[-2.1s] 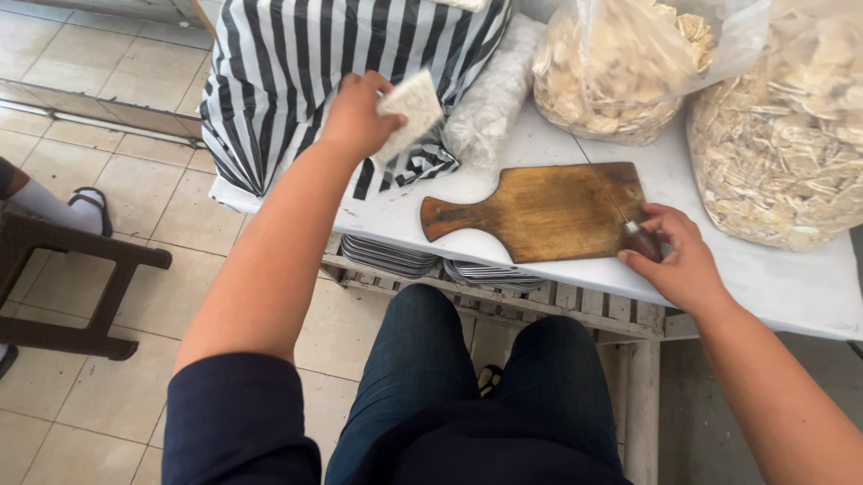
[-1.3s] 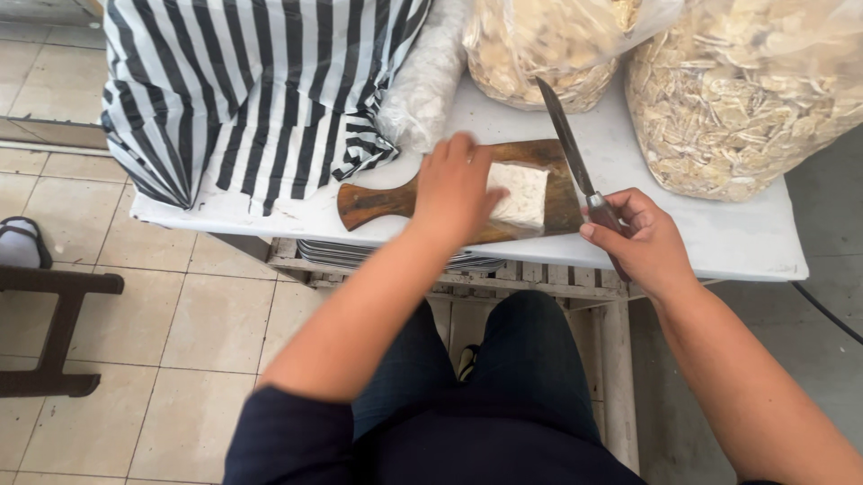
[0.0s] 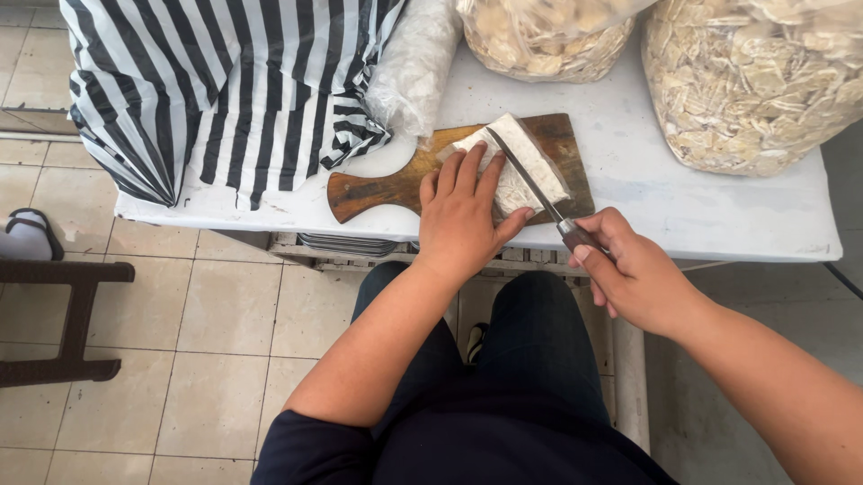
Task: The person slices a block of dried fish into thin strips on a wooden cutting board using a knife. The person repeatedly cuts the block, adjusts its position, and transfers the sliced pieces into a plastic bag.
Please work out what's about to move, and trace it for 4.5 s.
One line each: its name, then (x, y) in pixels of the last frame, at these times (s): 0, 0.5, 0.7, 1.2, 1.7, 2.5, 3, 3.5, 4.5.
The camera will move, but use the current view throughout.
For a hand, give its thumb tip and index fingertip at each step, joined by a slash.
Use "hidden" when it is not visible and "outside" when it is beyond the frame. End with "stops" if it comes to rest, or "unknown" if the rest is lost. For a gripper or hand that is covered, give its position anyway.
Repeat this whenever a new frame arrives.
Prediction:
knife with wooden handle: (542, 197) (543, 197) (544, 197) (542, 194) (510, 153) (544, 195) (513, 164) (538, 197) (530, 186)
right hand: (581, 251)/(577, 234) (573, 247)/(576, 236) (575, 244)/(579, 237) (566, 239)/(576, 232) (536, 190)/(545, 179) (570, 237)/(580, 229) (537, 203)/(540, 188) (563, 240)/(572, 233) (559, 227)/(561, 222)

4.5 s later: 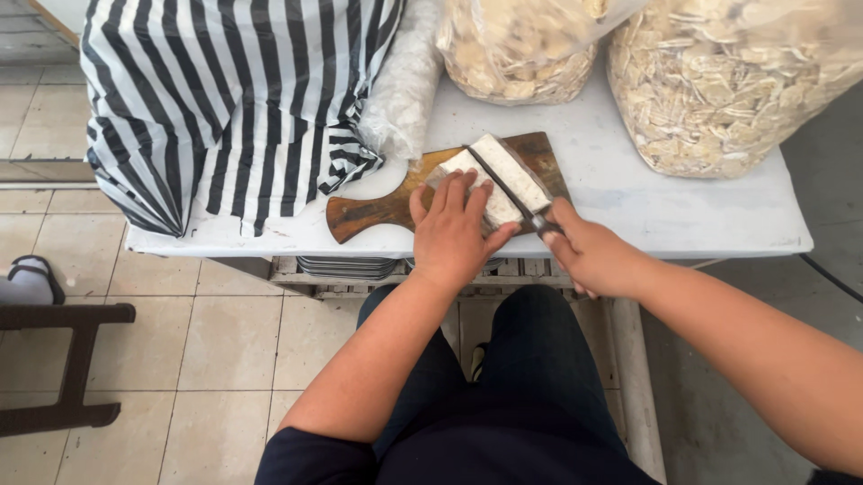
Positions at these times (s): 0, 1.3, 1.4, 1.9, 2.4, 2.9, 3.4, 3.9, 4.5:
knife with wooden handle: (516, 202) (527, 110) (540, 98) (559, 88) (573, 83) (586, 89) (651, 89) (671, 83) (638, 78)
white food block: (495, 183) (504, 182) (509, 180) (514, 189) (519, 189) (538, 183) (573, 170) (597, 172) (527, 157)
white food block half: hidden hidden hidden (503, 193) (501, 195) (479, 188) (456, 173) (495, 193) hidden
clear plastic wrapper: hidden hidden hidden hidden hidden (504, 160) (533, 164) (551, 164) (556, 158)
left hand: (514, 228)/(486, 187) (493, 204)/(476, 156) (495, 199)/(479, 153) (503, 161)/(506, 156) (498, 165)/(511, 164) (460, 157)/(479, 155) (436, 145)/(439, 135) (513, 154)/(486, 128) (542, 177)/(525, 139)
right hand: (546, 239)/(548, 234) (513, 189)/(530, 163) (515, 187)/(533, 162) (518, 188)/(540, 165) (525, 178)/(544, 152) (534, 173)/(553, 152) (574, 162)/(602, 151) (592, 162)/(620, 147) (566, 166)/(587, 148)

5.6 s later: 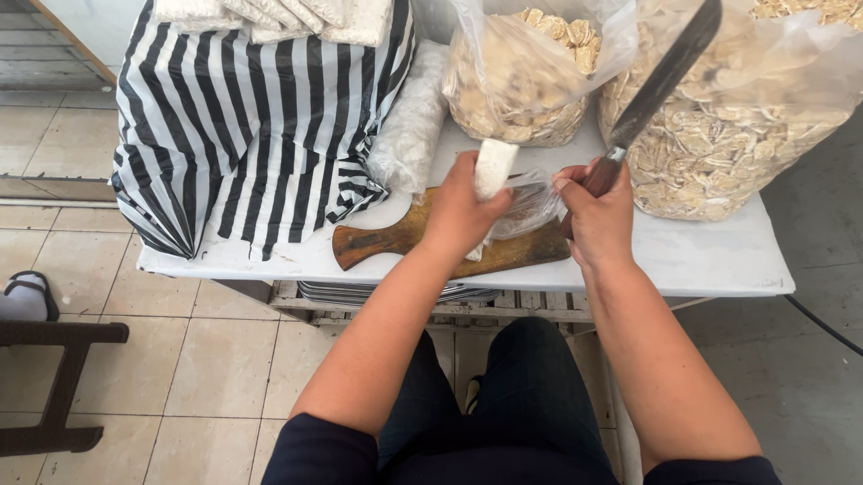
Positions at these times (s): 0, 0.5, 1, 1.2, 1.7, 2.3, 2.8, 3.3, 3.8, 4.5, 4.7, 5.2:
knife with wooden handle: (645, 110) (629, 121) (641, 149) (635, 156) (634, 160) (651, 143) (591, 140) (604, 139) (599, 134) (539, 130) (453, 112) (431, 87)
white food block: (492, 172) (449, 162) (451, 162) (441, 179) (466, 203) (473, 198) stops
white food block half: (477, 248) (477, 248) (477, 248) (477, 248) (471, 204) hidden hidden hidden hidden hidden hidden hidden
clear plastic wrapper: (529, 206) (524, 218) (535, 249) (531, 250) (532, 250) (540, 225) (501, 203) (513, 208) (509, 213) (387, 186) (383, 186) (394, 163)
left hand: (512, 194)/(488, 161) (451, 142)/(444, 136) (458, 186)/(438, 134) (459, 197)/(443, 157) (491, 235)/(465, 182) (529, 259)/(529, 190) (503, 205)/(493, 188) (516, 219)/(518, 200) (504, 222)/(512, 203) (387, 194)/(389, 185) (394, 186)/(385, 177) (402, 170)/(380, 150)
right hand: (560, 182)/(587, 165) (565, 204)/(588, 182) (581, 226)/(601, 210) (577, 231)/(596, 214) (576, 232)/(596, 216) (576, 204)/(602, 191) (527, 219)/(546, 208) (533, 209)/(554, 200) (522, 214)/(547, 202) (487, 220)/(508, 202) (429, 202)/(447, 177) (419, 174)/(432, 155)

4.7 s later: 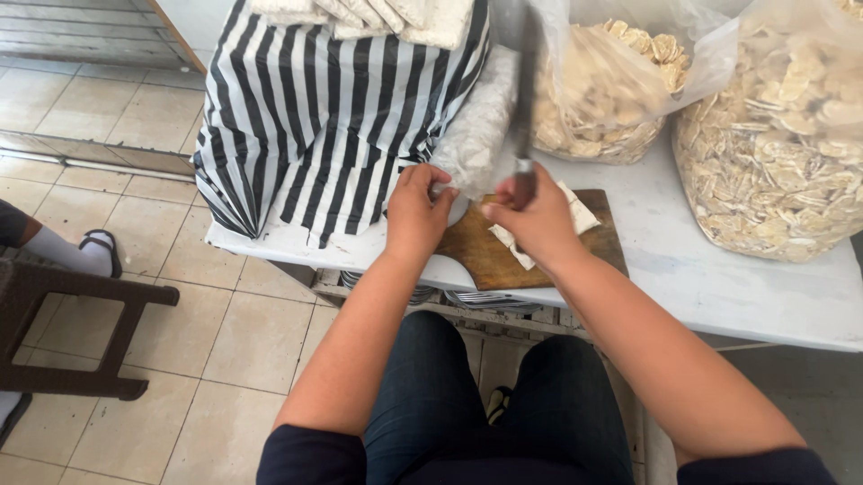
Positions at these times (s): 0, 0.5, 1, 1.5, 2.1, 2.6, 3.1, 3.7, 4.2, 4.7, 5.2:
knife with wooden handle: (525, 121) (503, 93) (523, 81) (533, 86) (518, 114) (621, 212) (618, 230) (599, 227) (595, 229) (585, 236) (575, 235)
white food block: (550, 222) (550, 222) (550, 222) (550, 222) (550, 222) (550, 222) (566, 210) (548, 234) (547, 229) stops
clear plastic wrapper: (442, 189) (456, 167) hidden hidden hidden hidden hidden hidden hidden hidden hidden
left hand: (453, 190)/(445, 180) (463, 174)/(444, 152) (485, 124)/(484, 116) (481, 154)/(488, 128) (467, 152)/(475, 140) (507, 209)/(505, 166) (549, 251)/(539, 189) (521, 273)/(531, 211) (523, 267)/(529, 205) (521, 261)/(524, 199) (531, 262)/(528, 203)
right hand: (487, 210)/(509, 187) (478, 180)/(494, 162) (489, 177)/(504, 155) (490, 177)/(506, 158) (492, 208)/(502, 184) (621, 272)/(636, 257) (637, 287)/(641, 264) (616, 285)/(620, 257) (610, 289)/(617, 261) (601, 291)/(607, 266) (593, 290)/(600, 273)

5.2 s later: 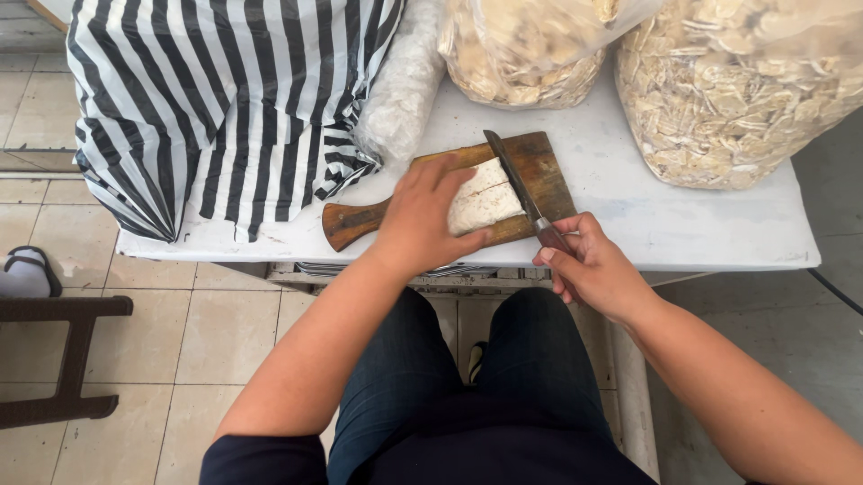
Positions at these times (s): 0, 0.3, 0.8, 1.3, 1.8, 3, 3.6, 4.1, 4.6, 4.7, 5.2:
knife with wooden handle: (523, 197) (520, 198) (498, 194) (509, 200) (509, 214) (514, 231) (513, 222) (495, 208) (508, 222) (507, 220) (517, 235)
white food block: (479, 198) (478, 195) (458, 195) (455, 196) stops
left hand: (480, 233)/(468, 171) (499, 225)/(488, 171) (478, 221)/(468, 170) (479, 216)/(472, 173) stops
right hand: (547, 251)/(553, 232) (540, 250)/(545, 234) (522, 244)/(526, 229) (541, 243)/(541, 230) (543, 266)/(546, 248) (542, 276)/(551, 270) (546, 275)/(551, 266) (519, 253)/(531, 247) (536, 271)/(545, 263) (536, 265)/(545, 256) (549, 287)/(555, 281)

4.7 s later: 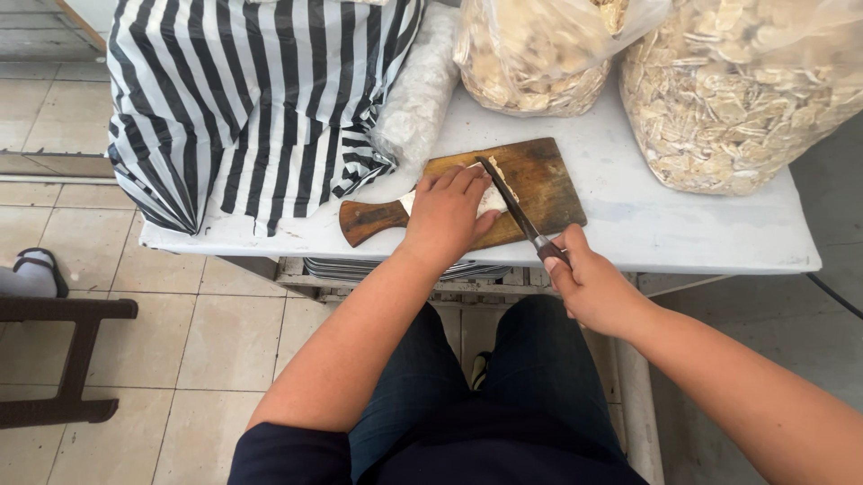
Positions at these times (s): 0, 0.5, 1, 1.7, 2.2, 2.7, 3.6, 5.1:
knife with wooden handle: (520, 218) (530, 233) (535, 244) (545, 222) (529, 225) (511, 208) (528, 226) (523, 227)
right hand: (548, 262)/(557, 254) (561, 283)/(567, 278) (568, 296)/(573, 289) (571, 271)/(576, 262) (561, 278)/(566, 269) (539, 255)/(549, 250) (560, 281)/(567, 274) (554, 279)/(561, 271)

